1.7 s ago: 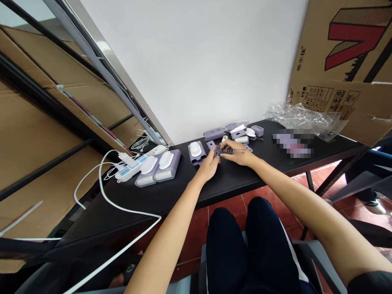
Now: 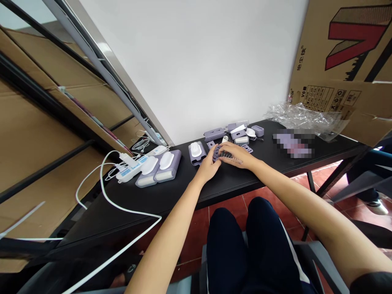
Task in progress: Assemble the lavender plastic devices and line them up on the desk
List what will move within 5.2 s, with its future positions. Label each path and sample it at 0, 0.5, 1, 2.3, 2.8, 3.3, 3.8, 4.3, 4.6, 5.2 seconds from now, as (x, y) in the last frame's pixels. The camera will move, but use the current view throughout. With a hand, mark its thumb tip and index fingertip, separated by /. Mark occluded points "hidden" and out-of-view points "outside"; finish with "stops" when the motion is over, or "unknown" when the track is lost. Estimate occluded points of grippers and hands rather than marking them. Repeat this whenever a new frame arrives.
lavender device with white oval top: (197, 152) (197, 152) (198, 152) (182, 155) stops
small lavender plate with springs: (219, 153) (222, 152) (230, 147) (237, 138) (237, 140) (235, 140) (234, 141) (233, 143) stops
left hand: (220, 160)/(218, 144) (224, 160)/(222, 146) (196, 146)/(193, 143) (221, 152)/(219, 147) (208, 150)/(208, 142) (207, 150)/(209, 145) (207, 151)/(209, 145) (208, 152)/(209, 147) (211, 150)/(209, 144) (209, 144)/(208, 142)
right hand: (221, 159)/(219, 156) (221, 154)/(220, 149) (223, 151)/(227, 147) (230, 139)/(234, 133) (232, 140)/(236, 139) (229, 144)/(233, 143) (228, 145)/(233, 144) (226, 148)/(230, 146) (225, 149)/(229, 146) (225, 149)/(226, 143)

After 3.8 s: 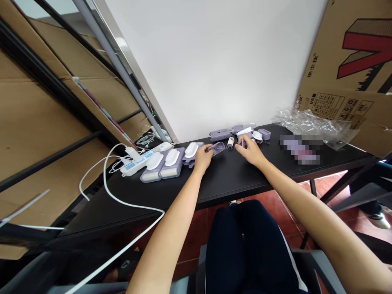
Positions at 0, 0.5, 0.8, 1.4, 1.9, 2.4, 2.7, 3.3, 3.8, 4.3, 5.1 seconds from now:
lavender end cap: (217, 148) (217, 150) (217, 149) (219, 146) (218, 142) (219, 143) (220, 144) (216, 141) (214, 143) (218, 146) (210, 142)
left hand: (213, 151)/(214, 146) (213, 153)/(215, 147) (216, 150)/(215, 145) (215, 144)/(215, 142) (217, 146)/(214, 138) (220, 148)/(217, 137) (222, 149)/(220, 139) (217, 145)/(213, 137) (215, 145)/(210, 135) (221, 148)/(214, 136) (211, 141)/(206, 138)
right hand: (235, 146)/(240, 146) (233, 150)/(237, 147) (232, 150)/(236, 147) (232, 151)/(233, 144) (234, 143)/(237, 143) (233, 145)/(237, 146) (232, 145)/(237, 147) (234, 142)/(237, 141) (237, 142)/(239, 135) (235, 144)/(238, 137) (235, 141)/(236, 139)

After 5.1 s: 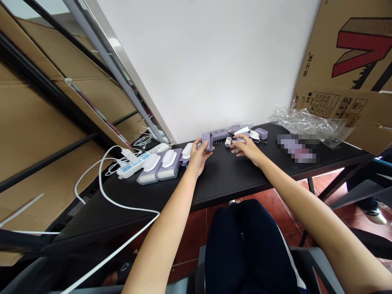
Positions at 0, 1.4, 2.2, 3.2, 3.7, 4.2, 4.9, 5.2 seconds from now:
lavender device with white oval top: (187, 154) (207, 152) (216, 150) (221, 146) stops
lavender end cap: (207, 142) (242, 135) (255, 133) (258, 131) (249, 131) (248, 131) (249, 132) (243, 134)
left hand: (208, 141)/(204, 139) (196, 142)/(197, 141) (220, 159)/(210, 139) (223, 157)/(213, 135) stops
right hand: (232, 141)/(234, 139) (243, 133)/(245, 137) (259, 128)/(257, 131) (259, 127)/(260, 129) (250, 130)/(250, 129) (250, 130)/(249, 127) (247, 131)/(247, 127) (241, 135)/(241, 130)

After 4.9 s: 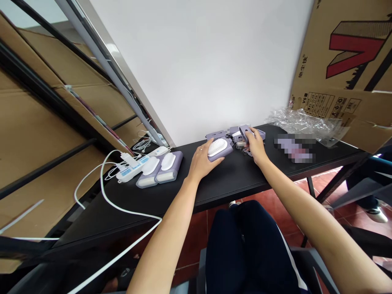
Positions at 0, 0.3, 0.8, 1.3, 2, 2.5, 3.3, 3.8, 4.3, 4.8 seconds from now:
lavender end cap: (246, 133) (240, 136) (235, 137) (236, 136) (235, 138) (237, 136) (238, 140) (236, 143) (236, 145) (232, 151)
right hand: (244, 132)/(244, 129) (238, 136)/(239, 131) (233, 140)/(235, 132) (235, 138)/(236, 131) (232, 141)/(234, 133) (232, 140)/(234, 133) (233, 142)/(236, 136) (236, 139)/(232, 133) (233, 140)/(230, 135) (229, 147)/(230, 143)

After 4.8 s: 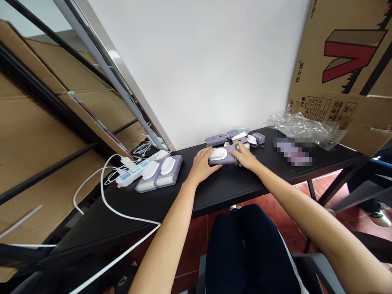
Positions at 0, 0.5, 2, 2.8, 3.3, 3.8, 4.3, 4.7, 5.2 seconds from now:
lavender device with white oval top: (220, 156) (213, 163) (181, 168) stops
lavender end cap: (232, 154) (218, 169) (181, 178) (181, 178) (181, 178) (181, 178) (181, 178) hidden hidden
lavender vented housing: (216, 140) (216, 140) (211, 140) (214, 147) (192, 144) (202, 147) (211, 150) (202, 149) (183, 151)
white roller with lavender ends: hidden (227, 147) (227, 147) (227, 147) (227, 147) (222, 146) (222, 141) (225, 138) (210, 146)
left hand: (219, 165)/(216, 149) (215, 155)/(213, 149) (207, 155)/(213, 151) (199, 154)/(203, 151) (181, 144)/(190, 140) (210, 152)/(198, 138) (217, 157)/(206, 143) (194, 144)/(202, 145) (181, 143)/(187, 141)
right hand: (229, 150)/(230, 146) (220, 162)/(218, 159) (206, 145)/(208, 137) (216, 150)/(215, 148) (203, 152)/(196, 144) (220, 149)/(221, 146) (224, 147)/(224, 141) (223, 141)/(225, 134) (209, 151)/(211, 143)

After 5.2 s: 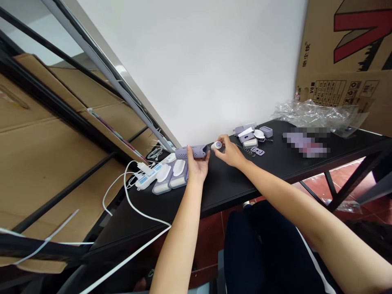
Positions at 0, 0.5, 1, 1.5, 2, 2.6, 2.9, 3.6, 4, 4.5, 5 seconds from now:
lavender vented housing: (191, 152) (194, 152) (195, 151) (196, 151) (197, 151) (198, 151) (196, 151) (201, 152) (193, 152) (196, 151) (198, 150)
white roller with lavender ends: (217, 145) (213, 151) (214, 151) (215, 152) (215, 151) (215, 151) (213, 152) (210, 150) (209, 149) (213, 150) (214, 148)
lavender end cap: (246, 137) (246, 137) (246, 137) (246, 137) (246, 137) (246, 137) (246, 137) (246, 137) (246, 137) (240, 136) (232, 134)
left hand: (188, 145)/(194, 143) (194, 144)/(201, 142) (195, 144)/(200, 144) (198, 145)/(201, 144) (200, 145)/(201, 145) (201, 145)/(200, 143) (201, 145)/(200, 144) (208, 146)/(202, 145) (196, 145)/(195, 146) (199, 145)/(200, 147) (201, 145)/(203, 145)
right hand: (216, 150)/(217, 141) (214, 155)/(210, 148) (214, 155)/(210, 146) (215, 156)/(211, 146) (215, 156)/(213, 147) (215, 158)/(211, 144) (214, 158)/(211, 145) (217, 158)/(214, 145) (217, 156)/(218, 160) (241, 142)/(247, 135) (225, 136)/(234, 137)

